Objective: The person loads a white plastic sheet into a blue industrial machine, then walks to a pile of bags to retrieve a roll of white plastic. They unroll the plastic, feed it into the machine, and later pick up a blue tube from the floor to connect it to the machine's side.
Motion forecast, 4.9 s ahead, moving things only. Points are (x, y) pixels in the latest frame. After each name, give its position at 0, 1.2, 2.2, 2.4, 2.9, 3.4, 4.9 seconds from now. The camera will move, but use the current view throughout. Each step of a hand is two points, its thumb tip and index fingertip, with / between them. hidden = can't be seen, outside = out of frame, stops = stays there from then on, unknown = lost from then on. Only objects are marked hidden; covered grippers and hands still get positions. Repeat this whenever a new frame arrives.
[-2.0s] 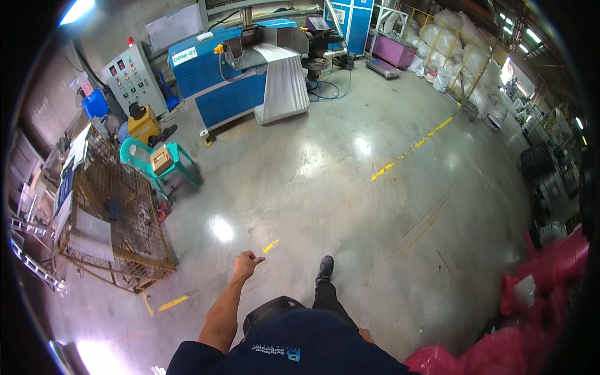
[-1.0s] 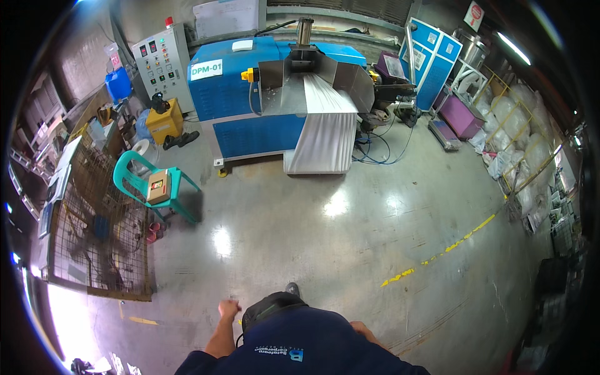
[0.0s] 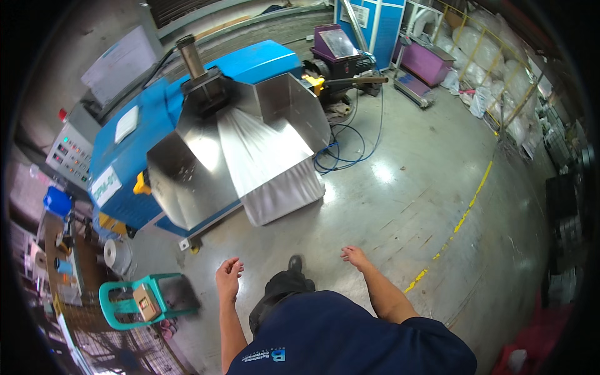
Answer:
blue air hose with nozzle: (364, 60) (364, 60) (362, 59) (358, 60) (357, 61) (364, 64) (385, 76)
left hand: (237, 262)/(238, 259) (303, 102)/(281, 113) (366, 178)/(364, 200) (388, 168)/(389, 191) (381, 161)/(378, 180) (376, 116)/(375, 131) (386, 72)/(387, 78)
right hand: (344, 250)/(341, 251) (409, 167)/(405, 172) (366, 59)/(367, 57) (362, 60)/(363, 59) (360, 61)/(361, 61) (366, 62)/(369, 65) (384, 68)/(385, 71)

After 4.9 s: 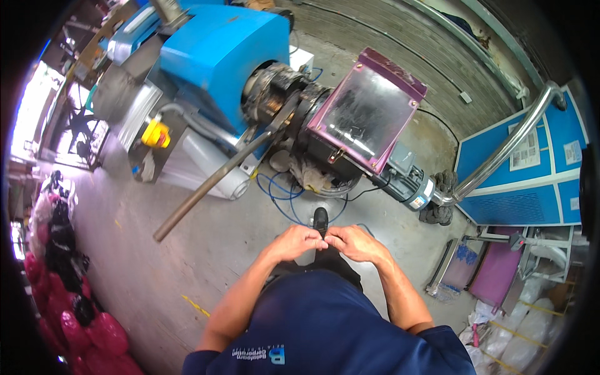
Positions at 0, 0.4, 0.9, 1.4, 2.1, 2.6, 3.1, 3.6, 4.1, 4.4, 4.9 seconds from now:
blue air hose with nozzle: (324, 240) (211, 325) (294, 295) (179, 293) (79, 208) (53, 173) (32, 167) hidden (85, 198) (99, 215) (98, 252)
left hand: (324, 241)/(318, 246) (269, 272)/(261, 269) (242, 282)/(243, 284) (238, 328)/(243, 328) (152, 288)/(156, 287) (123, 219)/(124, 212) (134, 165)/(137, 143) (136, 156)/(141, 137) (140, 147)/(143, 130) (141, 144)/(143, 127) (141, 149)/(141, 132)
right hand: (329, 238)/(330, 240) (294, 255)/(300, 260) (330, 260)/(329, 259) (227, 256)/(234, 260) (100, 193)/(107, 193) (117, 159)/(124, 162) (91, 175)/(95, 179) (72, 146)/(77, 145) (146, 226)/(149, 231) (155, 242)/(158, 246) (173, 271)/(177, 273)

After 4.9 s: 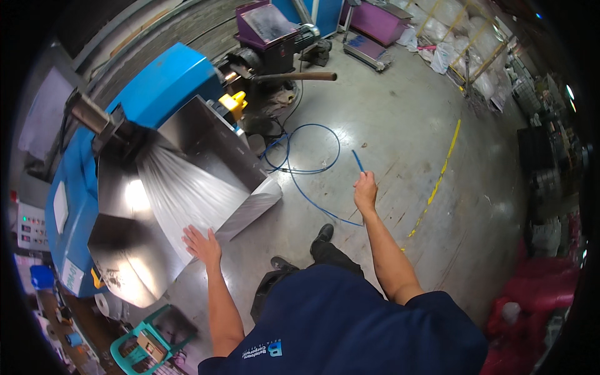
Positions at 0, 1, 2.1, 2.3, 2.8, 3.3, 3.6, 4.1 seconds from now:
blue air hose with nozzle: (360, 165) (420, 153) (411, 99) (418, 101) (438, 83) (443, 70) (448, 65) (453, 71)
left hand: (209, 230)/(189, 227) (292, 219)/(281, 224) (336, 106)/(330, 107) (346, 82)/(340, 88) (360, 62)/(355, 67) (362, 32)/(358, 35) (379, 46)/(375, 49) (393, 38)/(390, 41)
right hand: (361, 175)/(362, 177) (421, 158)/(417, 160) (412, 102)/(411, 103) (417, 101)/(417, 103) (436, 85)/(436, 85) (443, 70)/(442, 71) (448, 67)/(446, 67) (451, 70)/(452, 72)

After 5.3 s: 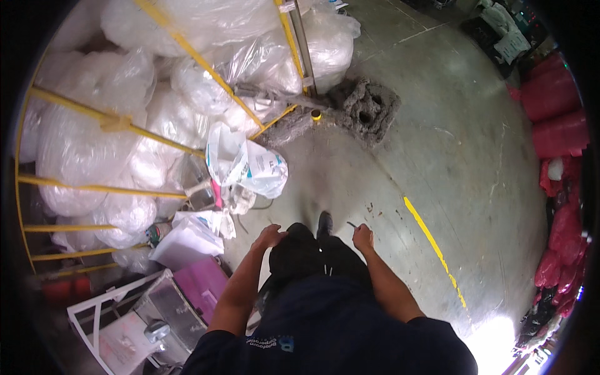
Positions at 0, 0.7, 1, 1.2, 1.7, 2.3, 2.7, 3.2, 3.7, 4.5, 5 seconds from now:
blue air hose with nozzle: (354, 227) (326, 169) (333, 160) (338, 151) (341, 145) (343, 147) (343, 148) (343, 150) (335, 159) (303, 214) (295, 228)
yellowish tape roll: (316, 115) (316, 115) (316, 115) (316, 115) (330, 118) (321, 119) (316, 119) (322, 128) (312, 139) (226, 147) (235, 142)
left hand: (286, 234)/(279, 228) (319, 139)/(313, 138) (317, 135)/(314, 130) (320, 131)/(316, 129) (332, 130)/(330, 129) (320, 133)/(319, 132) (316, 130)/(316, 129) (319, 137)/(318, 136) (309, 157)/(303, 157) (219, 148)/(225, 149) (214, 160)/(206, 160)
right hand: (356, 230)/(358, 232) (325, 171)/(327, 174) (332, 162)/(335, 163) (337, 153)/(342, 153) (343, 147)/(346, 147) (345, 148)/(347, 150) (346, 149)/(347, 151) (345, 150)/(346, 152) (335, 161)/(336, 163) (303, 213)/(306, 218) (298, 229)/(300, 232)

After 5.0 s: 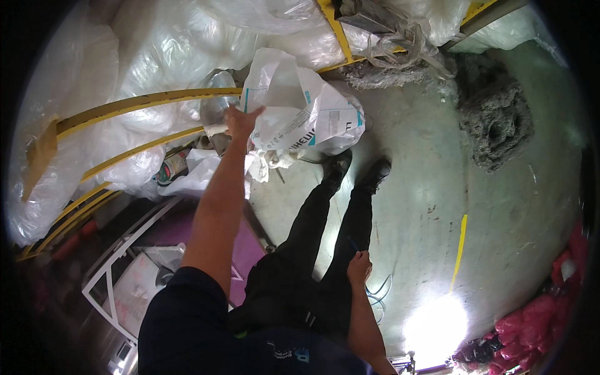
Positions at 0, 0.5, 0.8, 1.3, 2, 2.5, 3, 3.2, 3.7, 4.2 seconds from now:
blue air hose with nozzle: (355, 247) (356, 247) (355, 246) (402, 229) (388, 292) (344, 312) (321, 341) (319, 344) (347, 337) (330, 353)
yellowish tape roll: (307, 101) (332, 102) hidden hidden hidden hidden hidden hidden hidden hidden
white sack with teal print: (298, 105) (315, 107) (299, 112) (232, 206) stops
left hand: (258, 108)/(242, 104) (251, 113)/(250, 104) (244, 119)/(239, 116) (242, 209)/(232, 188) (299, 144)/(300, 127) (399, 243)/(403, 230) (451, 287)/(452, 276) (456, 295)/(457, 288) (416, 342)/(416, 337) (414, 347)/(416, 342)
right hand: (359, 253)/(360, 255) (359, 254)/(360, 256) (356, 251)/(358, 253) (392, 240)/(395, 239) (389, 292)/(384, 291) (341, 314)/(339, 313) (321, 342)/(319, 338) (321, 346)/(318, 342) (341, 339)/(339, 336) (328, 354)/(329, 352)

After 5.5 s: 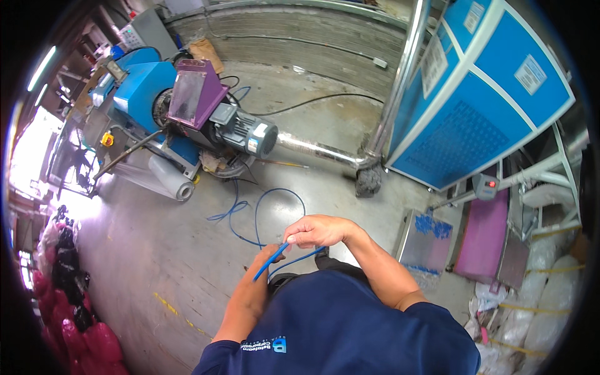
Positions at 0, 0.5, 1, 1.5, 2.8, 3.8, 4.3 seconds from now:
blue air hose with nozzle: (277, 253) (285, 214) (337, 176) (296, 190) (242, 150) (245, 146) (231, 159)
left hand: (282, 256)/(277, 257) (282, 233)/(276, 233) (253, 231)/(251, 236) (253, 203)/(255, 205) (248, 265)/(247, 266) (249, 271)/(250, 272) (278, 216)/(280, 217)
right hand: (285, 242)/(287, 249) (288, 184)/(292, 190) (334, 167)/(338, 171) (292, 178)/(299, 180) (230, 141)/(232, 146) (247, 156)/(247, 151) (361, 154)/(362, 152)

